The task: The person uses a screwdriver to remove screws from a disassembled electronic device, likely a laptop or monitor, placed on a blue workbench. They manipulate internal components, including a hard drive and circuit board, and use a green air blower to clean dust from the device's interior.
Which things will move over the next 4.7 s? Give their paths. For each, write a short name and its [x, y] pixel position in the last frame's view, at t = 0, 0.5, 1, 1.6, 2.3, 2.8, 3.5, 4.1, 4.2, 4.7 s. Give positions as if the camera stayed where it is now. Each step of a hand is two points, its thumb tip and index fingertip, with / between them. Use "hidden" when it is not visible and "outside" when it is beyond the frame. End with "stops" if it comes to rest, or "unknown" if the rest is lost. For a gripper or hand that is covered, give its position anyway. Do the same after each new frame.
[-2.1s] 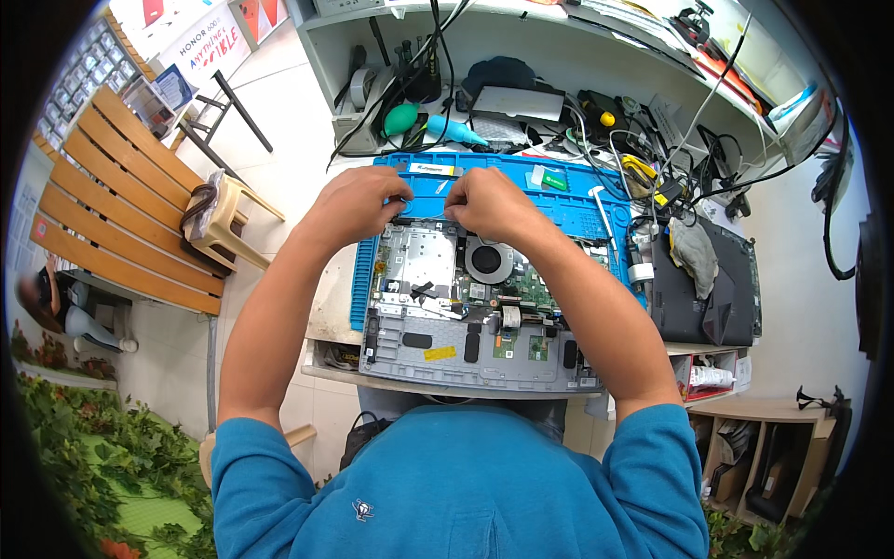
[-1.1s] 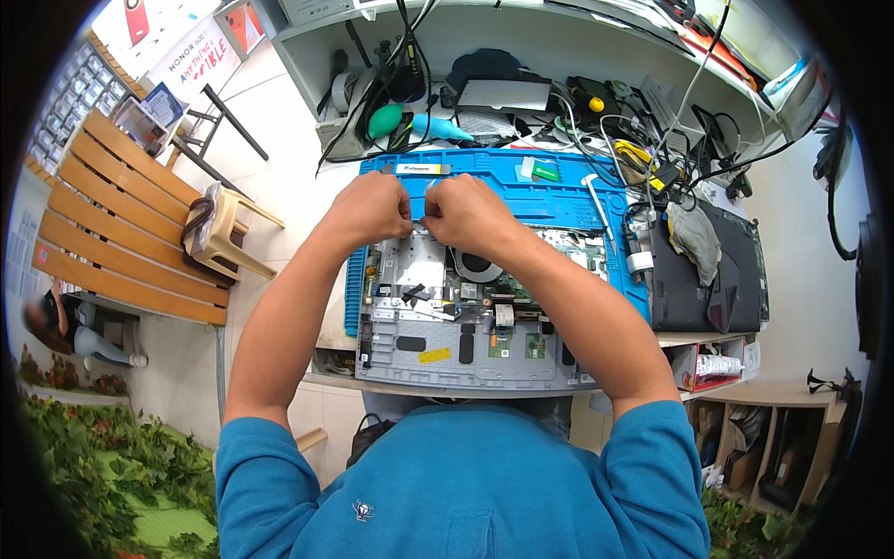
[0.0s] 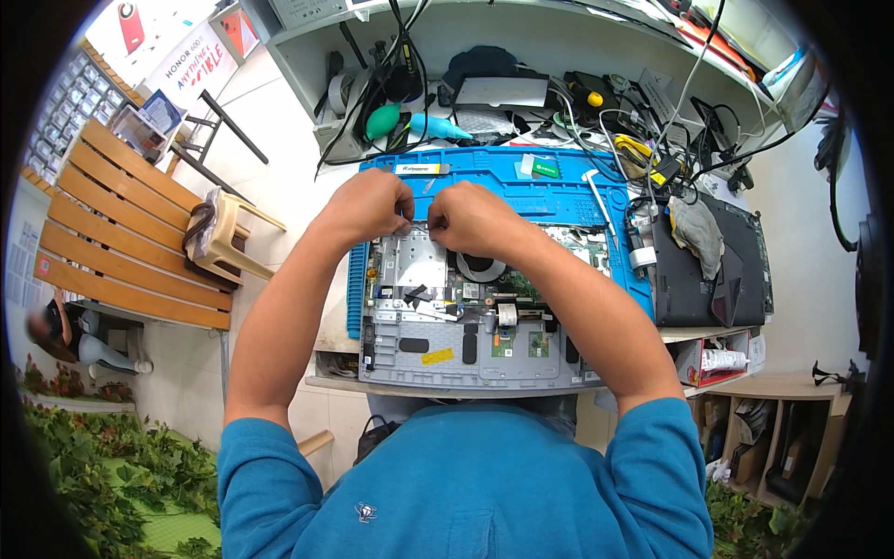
thin black laptop cable: [420, 224] [429, 225] [435, 223] [432, 225] [435, 224] [438, 223] [429, 222] [431, 222] stops
left hand: [399, 228]/[402, 218] [412, 227]/[413, 219] [420, 231]/[418, 224] [419, 233]/[417, 221] [421, 233]/[418, 224] [426, 233]/[419, 227] [411, 220]/[406, 215] [416, 221]/[412, 216] [417, 222]/[414, 216] [425, 229]/[426, 221]
right hand: [440, 234]/[436, 230] [445, 240]/[441, 233] [450, 227]/[448, 223] [446, 219]/[443, 216] [457, 223]/[452, 219] [453, 223]/[453, 218] [448, 229]/[450, 223] [448, 230]/[450, 223] [448, 228]/[449, 221] [451, 220]/[449, 216]

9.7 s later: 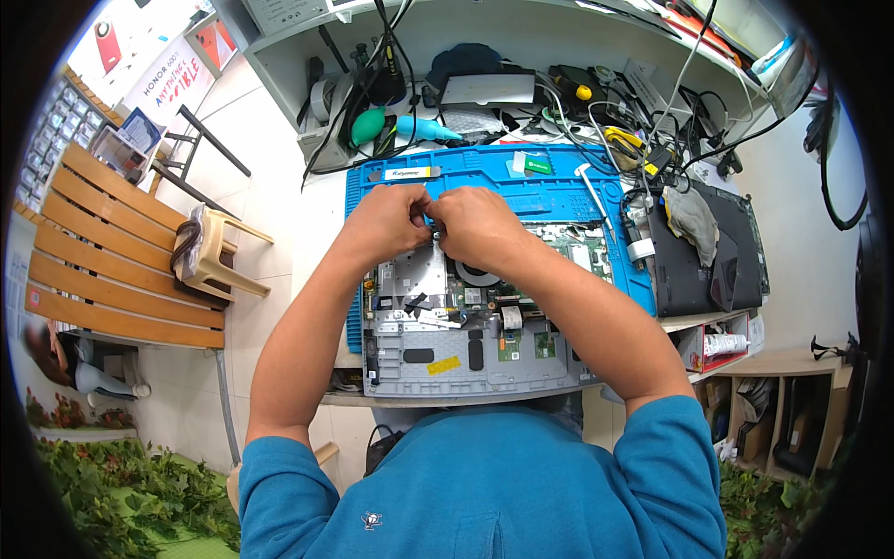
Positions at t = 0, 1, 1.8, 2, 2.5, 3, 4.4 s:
left hand: [421, 232]/[424, 216] [410, 225]/[411, 212] [409, 245]/[416, 236] [407, 250]/[416, 241] [402, 257]/[419, 245] [410, 255]/[422, 243] [425, 237]/[421, 232]

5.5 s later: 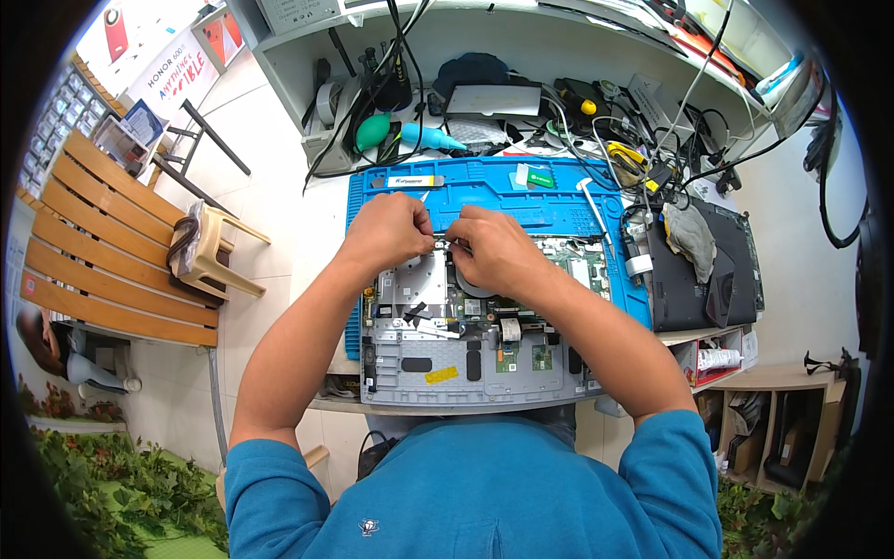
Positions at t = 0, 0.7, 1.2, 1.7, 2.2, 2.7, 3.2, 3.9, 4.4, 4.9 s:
right hand: [458, 249]/[453, 241] [470, 256]/[456, 252] [457, 240]/[456, 238] [454, 244]/[454, 236] [452, 248]/[441, 243] [458, 244]/[454, 241] [463, 250]/[454, 240] [463, 250]/[449, 244] [477, 254]/[467, 251] [475, 253]/[458, 252]

